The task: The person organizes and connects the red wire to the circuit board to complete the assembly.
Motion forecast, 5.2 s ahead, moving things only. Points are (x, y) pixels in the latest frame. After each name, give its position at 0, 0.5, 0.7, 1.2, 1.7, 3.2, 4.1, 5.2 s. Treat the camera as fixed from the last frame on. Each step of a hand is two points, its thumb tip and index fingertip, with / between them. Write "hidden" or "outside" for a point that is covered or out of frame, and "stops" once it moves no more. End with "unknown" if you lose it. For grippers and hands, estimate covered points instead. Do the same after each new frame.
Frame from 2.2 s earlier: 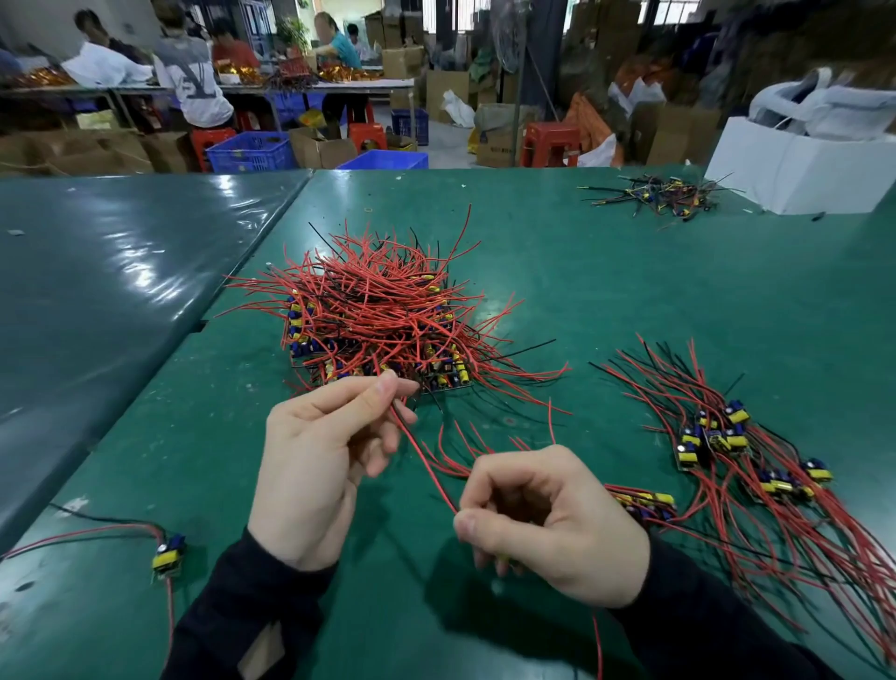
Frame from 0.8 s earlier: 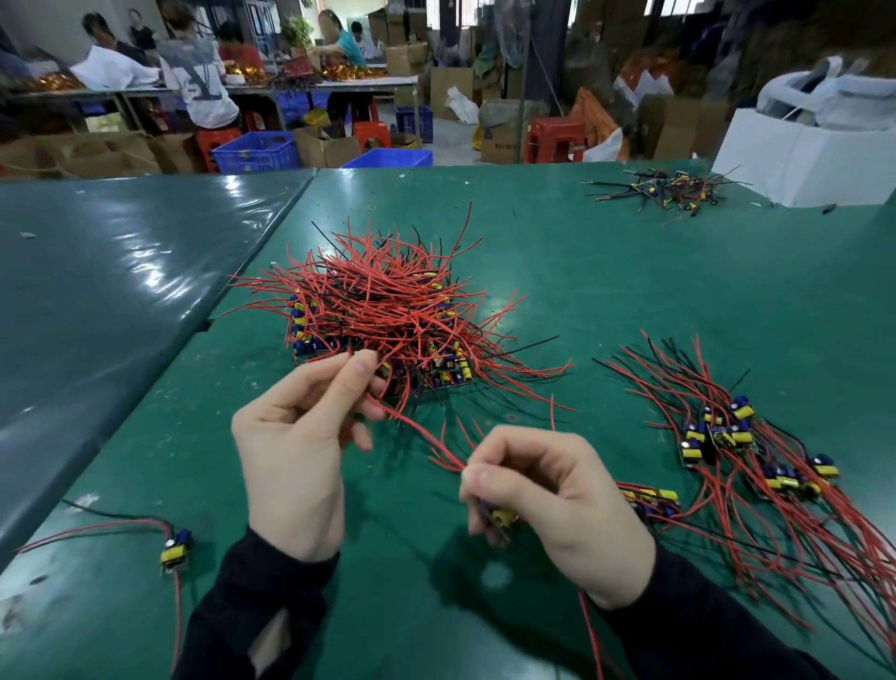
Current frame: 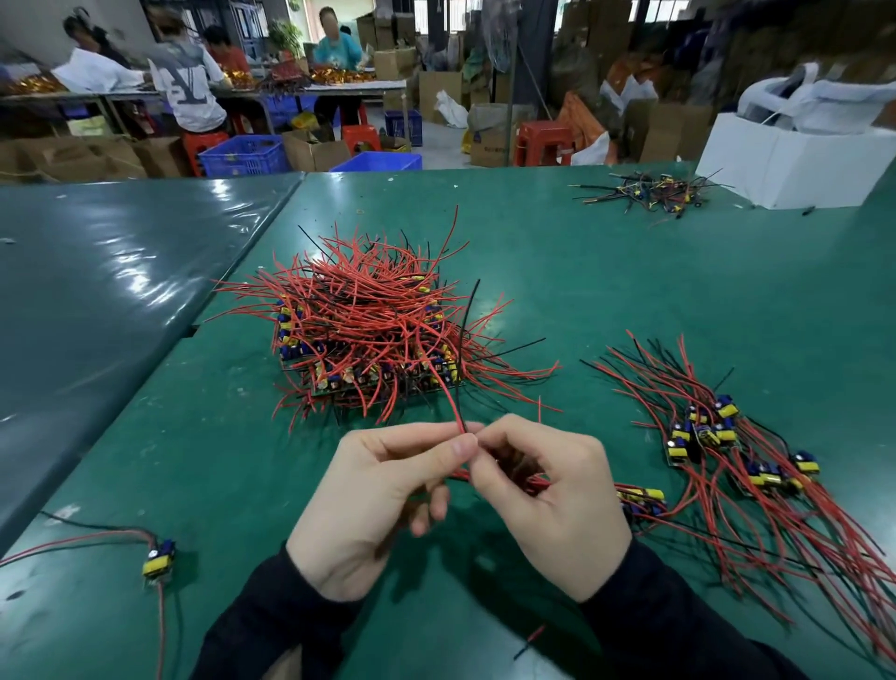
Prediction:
small circuit board with red and black wires: (511, 477) (482, 503) (485, 506) (525, 545) (518, 540) (460, 538) (443, 442) (455, 471)
left hand: (479, 453)/(491, 438) (405, 411)/(418, 404) (385, 395)/(398, 392) (336, 423)/(341, 386) (380, 393)/(351, 386) (315, 361)/(327, 362) (450, 417)/(462, 406) (472, 449)/(453, 406)
right hand: (467, 444)/(472, 466) (445, 478)/(459, 503) (438, 488)/(455, 516) (476, 513)/(494, 533) (465, 500)/(480, 525) (426, 504)/(420, 513) (464, 469)/(445, 485) (450, 456)/(445, 460)

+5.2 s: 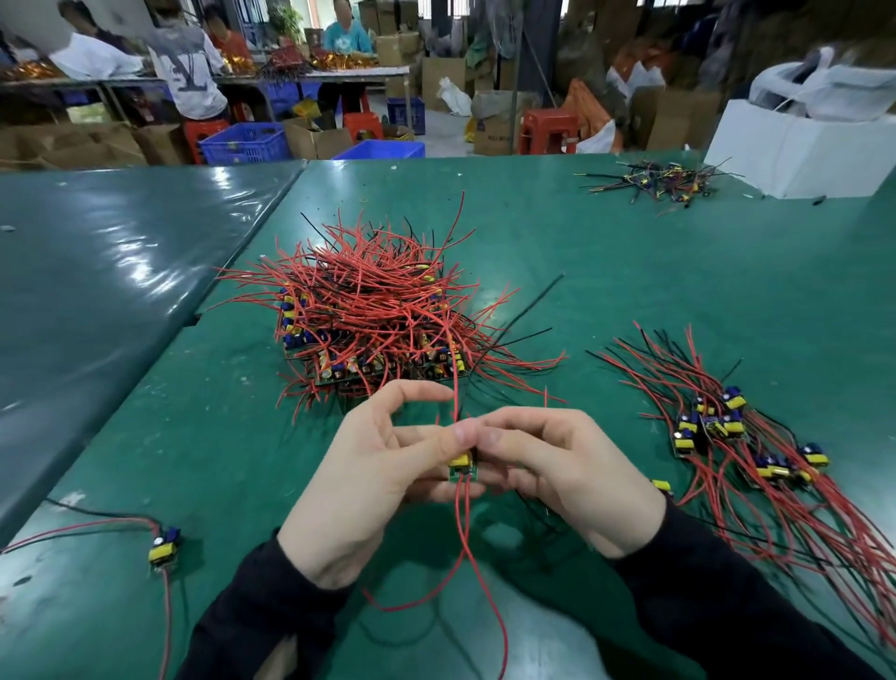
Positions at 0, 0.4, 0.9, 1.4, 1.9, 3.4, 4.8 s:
small circuit board with red and black wires: (462, 461) (491, 411) (520, 379) (524, 378) (548, 362) (601, 341) (585, 349)
left hand: (481, 440)/(459, 397) (481, 437)/(468, 398) (495, 437)/(507, 459) (496, 436)/(500, 464) (508, 468)/(529, 483) (478, 457)/(496, 476) (461, 400)/(407, 425)
right hand: (457, 447)/(452, 450) (505, 405)/(503, 390) (500, 410)/(473, 418) (507, 411)/(486, 428) (520, 381)/(516, 405) (567, 352)/(552, 365) (548, 360)/(539, 366)

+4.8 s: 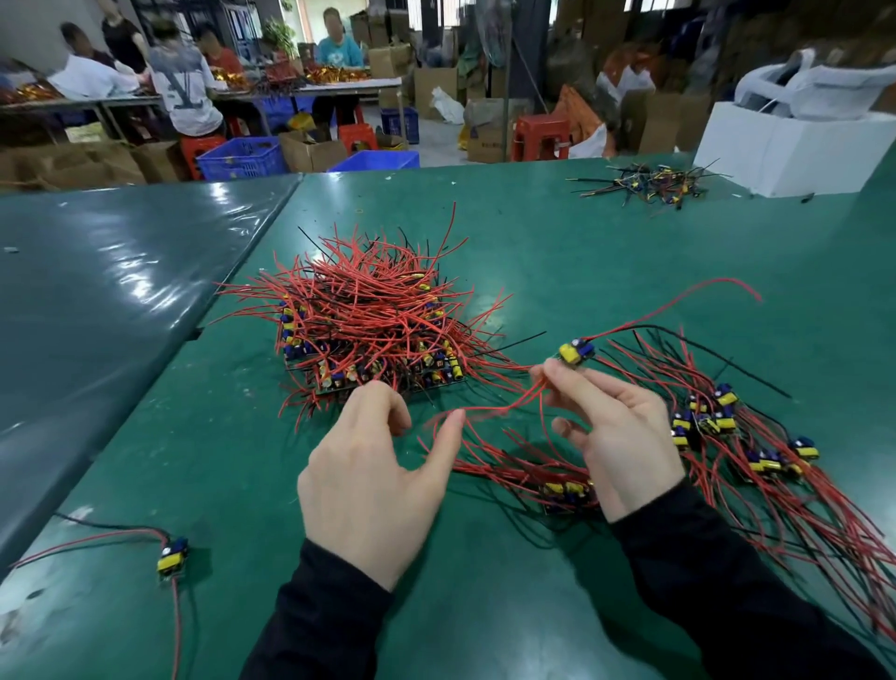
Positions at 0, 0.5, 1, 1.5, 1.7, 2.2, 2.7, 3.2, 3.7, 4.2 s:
small circuit board with red and black wires: (575, 352) (525, 384) (525, 392) (522, 418) (526, 417) (552, 394) (570, 380) (601, 354) (716, 362) hidden
left hand: (457, 405)/(405, 430) (492, 436)/(496, 439) (488, 448)/(502, 466) (466, 451)/(481, 478) (471, 444)/(482, 472) (459, 451)/(473, 474) (458, 454)/(468, 469) (484, 458)/(499, 449) (460, 418)/(475, 436) (442, 410)/(459, 436)
right hand: (541, 363)/(532, 370) (502, 401)/(482, 408) (502, 409)/(489, 401) (491, 438)/(486, 424) (493, 435)/(489, 423) (516, 403)/(514, 392) (532, 385)/(532, 373) (575, 351)/(589, 344) (695, 384)/(701, 353) (652, 461)/(638, 421)

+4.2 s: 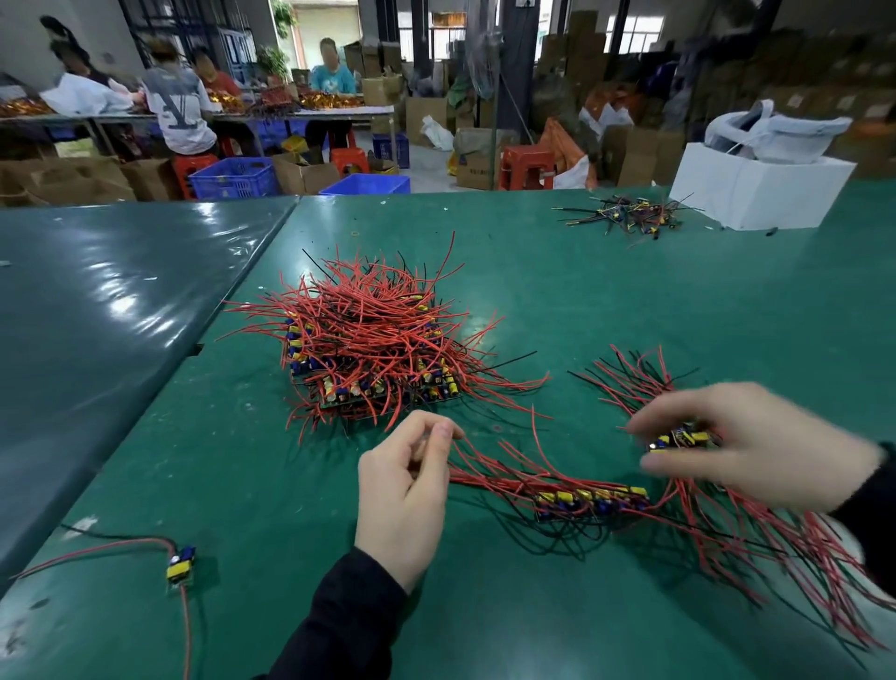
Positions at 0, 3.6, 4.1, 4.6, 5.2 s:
strip of joined circuit boards with wires: (588, 501) (527, 474) (533, 467) (533, 467) (523, 471)
right hand: (634, 470)/(622, 434) (508, 479)/(507, 471) (508, 476)/(506, 469) (509, 472)/(505, 468) (500, 477)/(489, 470)

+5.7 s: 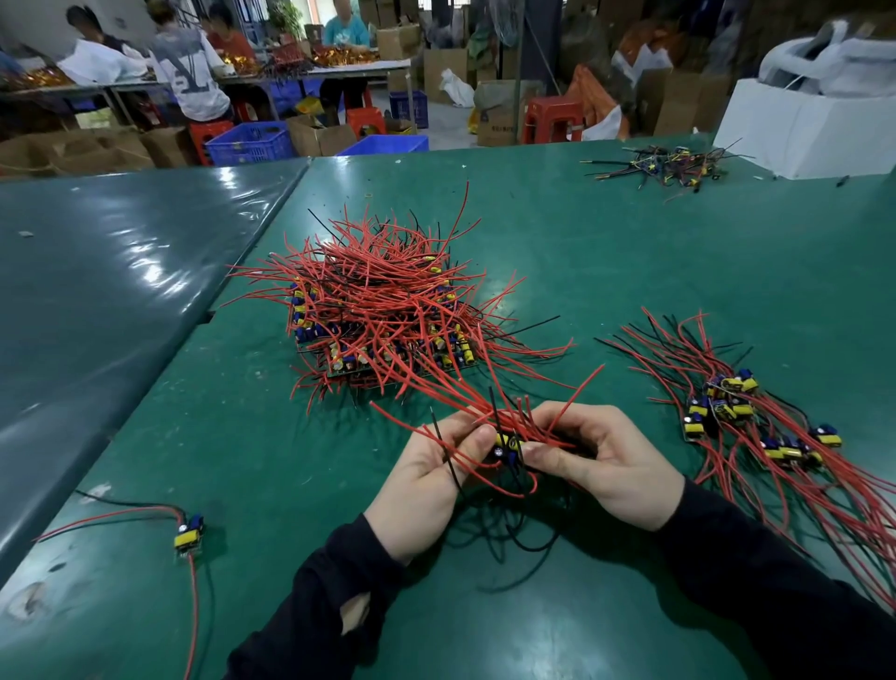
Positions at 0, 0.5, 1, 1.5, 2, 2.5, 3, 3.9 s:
strip of joined circuit boards with wires: (539, 447) (538, 448) (537, 420) (552, 445) (536, 447) (526, 441) (524, 441) (516, 436)
left hand: (490, 430)/(520, 424) (490, 431)/(520, 431) (489, 418)/(503, 451) (509, 445)/(507, 439) (507, 449)/(506, 430) (497, 441)/(495, 429) (498, 448)/(499, 429) (482, 450)/(482, 439)
right hand: (514, 451)/(510, 451) (513, 452)/(512, 450) (542, 413)/(534, 405) (525, 454)/(518, 404) (512, 459)/(501, 423) (506, 456)/(495, 423) (508, 450)/(498, 424) (507, 437)/(501, 435)

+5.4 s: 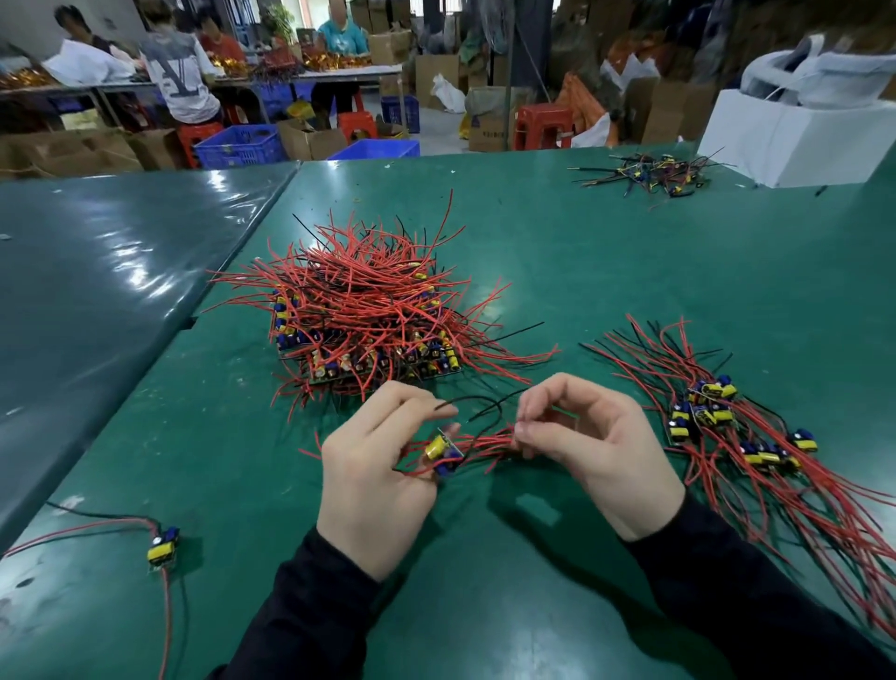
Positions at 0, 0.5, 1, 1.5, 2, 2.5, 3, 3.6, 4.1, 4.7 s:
small circuit board with red and black wires: (442, 449) (491, 432) (491, 429) (496, 433) (484, 418) (453, 394) (496, 445) (509, 469) (529, 493) (538, 549)
left hand: (437, 427)/(447, 409) (506, 492)/(500, 425) (472, 433)/(485, 417) (461, 438)/(484, 417) (458, 415)/(471, 401) (437, 404)/(446, 394) (507, 482)/(502, 449) (526, 499)/(527, 475) (470, 437)/(493, 437) (491, 449)/(476, 435)
right hand: (505, 435)/(528, 418) (495, 455)/(510, 418) (508, 427)/(490, 418) (509, 430)/(489, 468) (490, 452)/(476, 441) (546, 388)/(555, 430) (577, 355)/(533, 391) (507, 435)/(487, 442) (489, 457)/(489, 485) (478, 514)/(487, 543)

